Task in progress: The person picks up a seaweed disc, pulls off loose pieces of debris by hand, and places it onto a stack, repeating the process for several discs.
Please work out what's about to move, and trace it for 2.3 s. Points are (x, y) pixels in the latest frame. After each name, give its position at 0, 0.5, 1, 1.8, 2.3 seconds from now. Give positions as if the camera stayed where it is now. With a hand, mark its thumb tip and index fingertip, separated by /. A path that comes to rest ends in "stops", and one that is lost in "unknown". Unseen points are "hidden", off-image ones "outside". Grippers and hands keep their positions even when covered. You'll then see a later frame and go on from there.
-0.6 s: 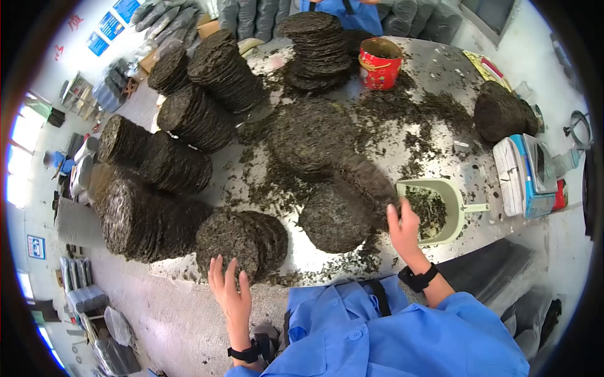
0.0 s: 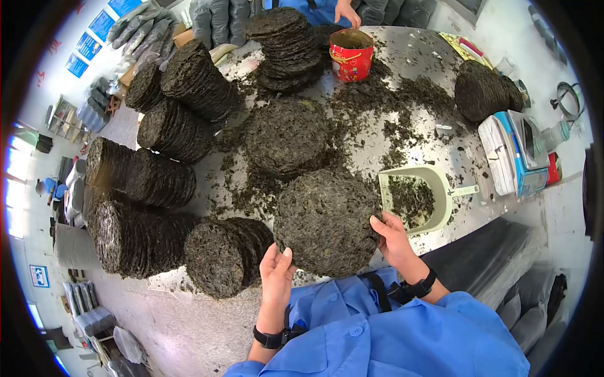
round dark seaweed disc: (327, 222) (313, 227) (325, 229) (317, 231) (325, 226)
left hand: (287, 250)/(284, 242) (305, 258)/(299, 239) (315, 262)/(306, 241) (306, 266)/(298, 248) (253, 251)/(270, 229)
right hand: (372, 218)/(366, 216) (349, 234)/(350, 223) (336, 244)/(339, 242) (421, 198)/(421, 195) (360, 235)/(356, 219)

